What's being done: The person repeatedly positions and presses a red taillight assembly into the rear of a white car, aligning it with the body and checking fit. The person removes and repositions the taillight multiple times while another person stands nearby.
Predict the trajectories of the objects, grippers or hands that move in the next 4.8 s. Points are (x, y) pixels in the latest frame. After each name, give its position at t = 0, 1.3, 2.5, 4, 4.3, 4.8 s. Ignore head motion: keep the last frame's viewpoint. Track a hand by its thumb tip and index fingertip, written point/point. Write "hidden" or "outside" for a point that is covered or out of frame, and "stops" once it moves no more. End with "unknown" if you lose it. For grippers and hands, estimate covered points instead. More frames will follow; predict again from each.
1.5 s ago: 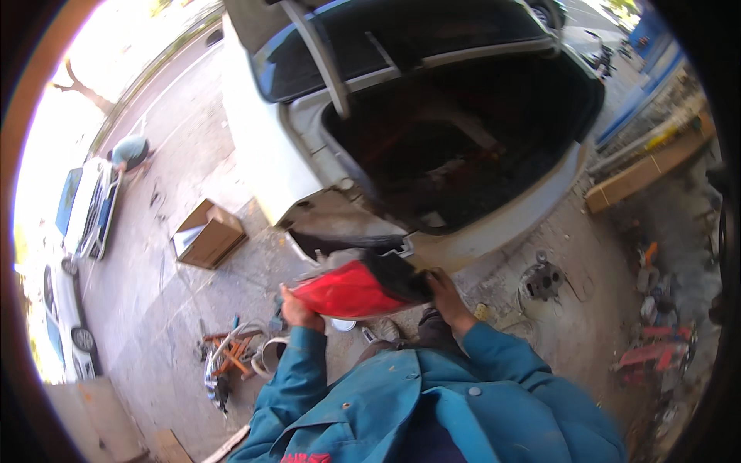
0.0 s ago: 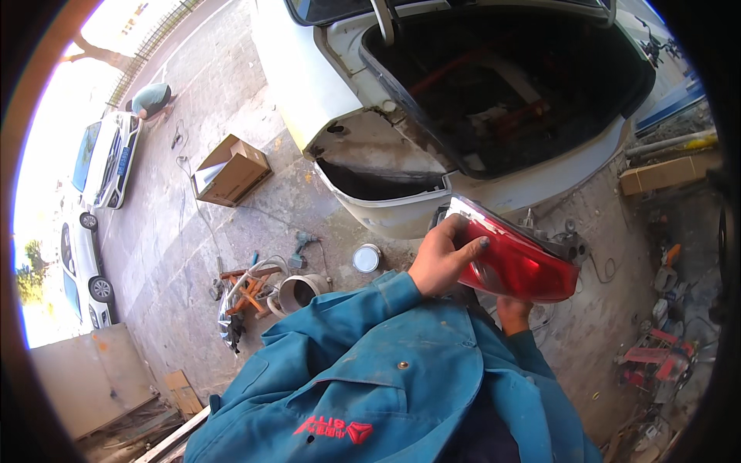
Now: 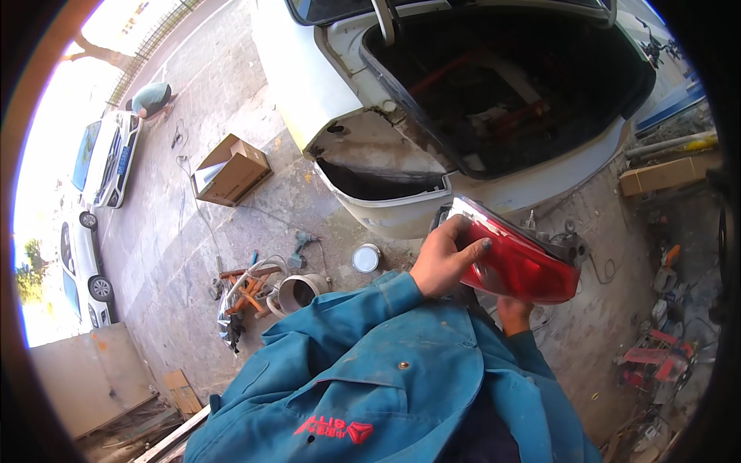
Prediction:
red taillight with dusty gray-black backing: (513, 256) (535, 200) (553, 94) (546, 78) (546, 78) hidden
glossy red taillight with clear stripe: hidden hidden (557, 82) hidden hidden (579, 100)
left hand: (487, 243)/(477, 234) (494, 211)/(489, 169) (377, 114)/(363, 109) (379, 117)/(369, 107) (388, 116)/(378, 103) (404, 104)/(398, 87)
right hand: (527, 275)/(523, 257) (572, 224)/(548, 205) (561, 107)/(566, 107) (556, 72)/(554, 68) (562, 83)/(560, 80) (600, 124)/(599, 123)

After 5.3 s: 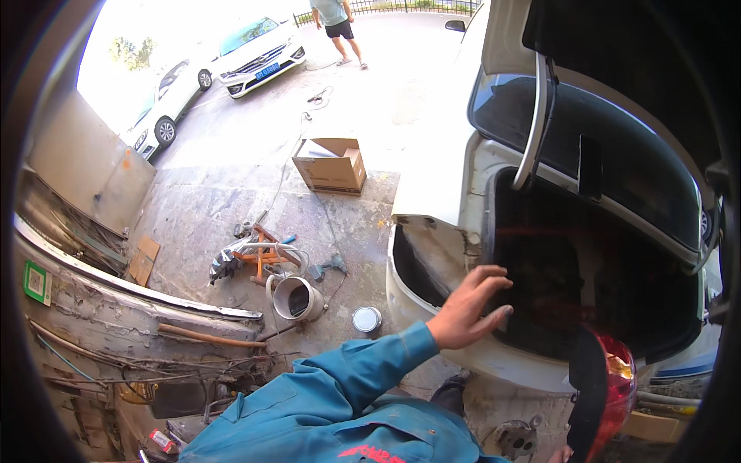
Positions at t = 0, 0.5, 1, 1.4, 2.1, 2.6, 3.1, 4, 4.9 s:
glossy red taillight with clear stripe: (602, 391) (575, 393) (508, 351) (457, 353) (424, 301) (426, 292) (427, 286) (432, 282) (441, 285)
left hand: (507, 306)/(509, 278) (497, 329)/(501, 338) (400, 314)/(418, 316) (361, 288)/(377, 297) (375, 243)/(396, 253) (380, 231)/(397, 237) (381, 231)/(397, 235) (385, 224)/(403, 227) (385, 220)/(402, 225)
right hand: (560, 452)/(558, 454) (541, 426)/(535, 422) (529, 364)/(514, 359) (528, 386)/(513, 376) (488, 324)/(472, 327) (505, 319)/(491, 321) (509, 311)/(502, 302) (511, 307)/(499, 298) (479, 332)/(479, 328)

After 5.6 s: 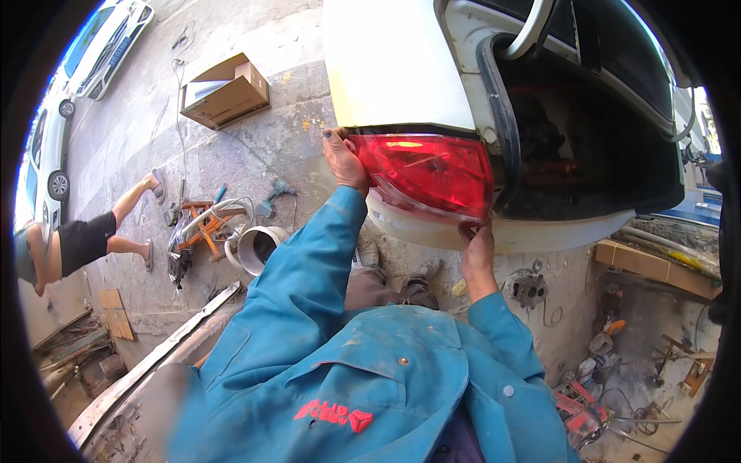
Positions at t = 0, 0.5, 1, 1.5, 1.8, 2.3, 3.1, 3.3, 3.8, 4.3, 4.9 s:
glossy red taillight with clear stripe: (423, 175) (420, 173) (418, 173) (427, 175) (432, 178) (428, 176) (406, 173) (405, 175) (408, 175) (418, 173) (423, 174)
left hand: (323, 131)/(348, 131) (313, 138)/(339, 131) (318, 142)/(341, 138) (411, 141)/(364, 103) (441, 157)/(391, 102) (464, 173)/(409, 102) (331, 135)/(350, 135) (328, 136)/(342, 130) (329, 134)/(340, 128) (325, 133)/(343, 134) (333, 142)/(347, 129)
right hand: (487, 216)/(474, 207) (485, 214)/(469, 208) (483, 215)/(468, 210) (480, 213)/(468, 206) (478, 215)/(468, 207) (480, 219)/(469, 213) (474, 210)/(460, 212) stops

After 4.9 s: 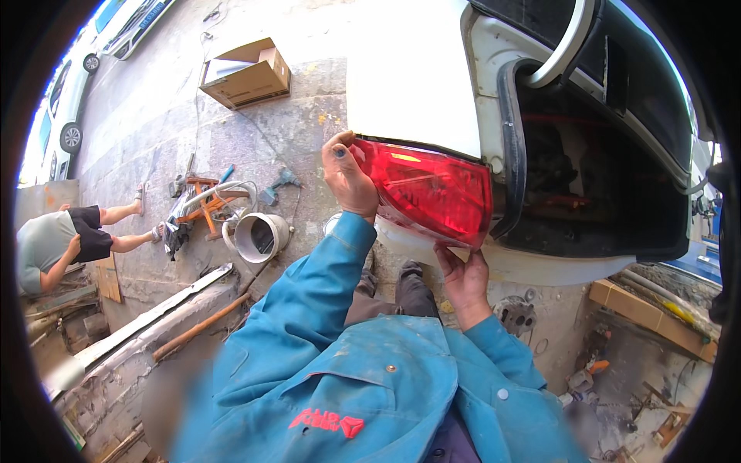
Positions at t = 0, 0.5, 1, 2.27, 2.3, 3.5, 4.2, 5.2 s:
glossy red taillight with clear stripe: (425, 191) (429, 198) (431, 197) (426, 196) (426, 195) (438, 186) (448, 190) (440, 185)
left hand: (336, 147)/(355, 134) (463, 195)/(426, 117) (459, 181)/(431, 109) (456, 196)/(430, 115) (450, 194)/(421, 112) (346, 134)/(365, 129) (353, 146)/(365, 134) (345, 153)/(360, 130)
right hand: (477, 241)/(457, 234) (470, 242)/(451, 236) (466, 242)/(447, 239) (479, 239)/(440, 238) (479, 238)/(439, 238) (488, 235)/(451, 237) (490, 244)/(455, 240) (487, 238)/(452, 234)

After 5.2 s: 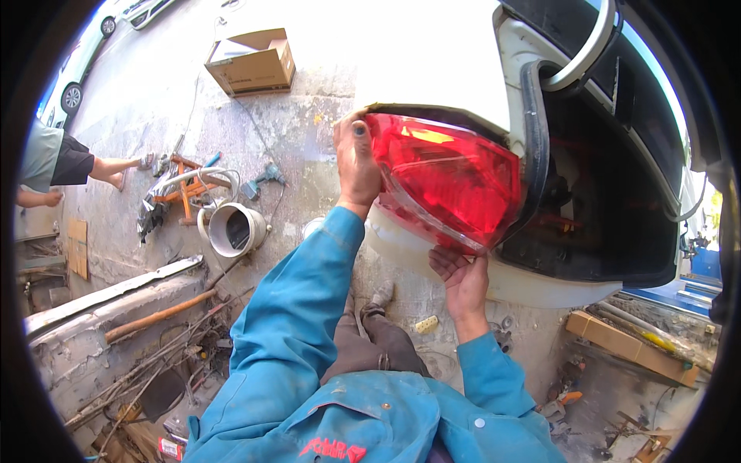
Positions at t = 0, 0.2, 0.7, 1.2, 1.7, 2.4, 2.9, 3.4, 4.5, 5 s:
glossy red taillight with clear stripe: (445, 179) (437, 179) (425, 178) (428, 178) (423, 175) (441, 175) (463, 172) (452, 167) (423, 172) (424, 174)
left hand: (353, 124)/(368, 111) (347, 127)/(363, 112) (340, 127)/(362, 113) (348, 121)/(363, 115) (346, 117)/(362, 116) (448, 132)/(412, 85) (440, 127)/(409, 80) (426, 131)/(404, 85) (355, 137)/(368, 140) (351, 134)/(364, 137)
right hand: (485, 244)/(447, 239) (483, 243)/(446, 237) (484, 240)/(447, 234) (486, 240)/(448, 232) (463, 238)/(459, 231) (447, 237)/(453, 235) (488, 192)/(527, 153) (462, 172)/(498, 132) (463, 175)/(497, 153) (483, 176)/(502, 153)

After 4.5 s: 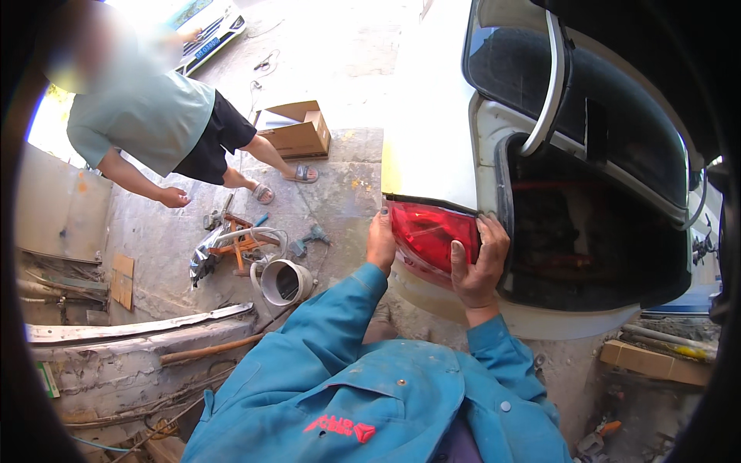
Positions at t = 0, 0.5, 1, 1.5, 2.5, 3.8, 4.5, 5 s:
left hand: (382, 211)/(394, 211) (380, 206)/(392, 207) (387, 200)/(389, 199) (385, 199)/(387, 201) (384, 199)/(382, 202) (383, 197)/(384, 201) (386, 192)/(389, 193) (387, 190)/(389, 190)
right hand: (452, 241)/(477, 221) (465, 241)/(481, 220) (476, 244)/(486, 224) (477, 243)/(484, 225) (480, 243)/(485, 224) (484, 243)/(490, 219) (472, 243)/(484, 215) (461, 251)/(487, 218)

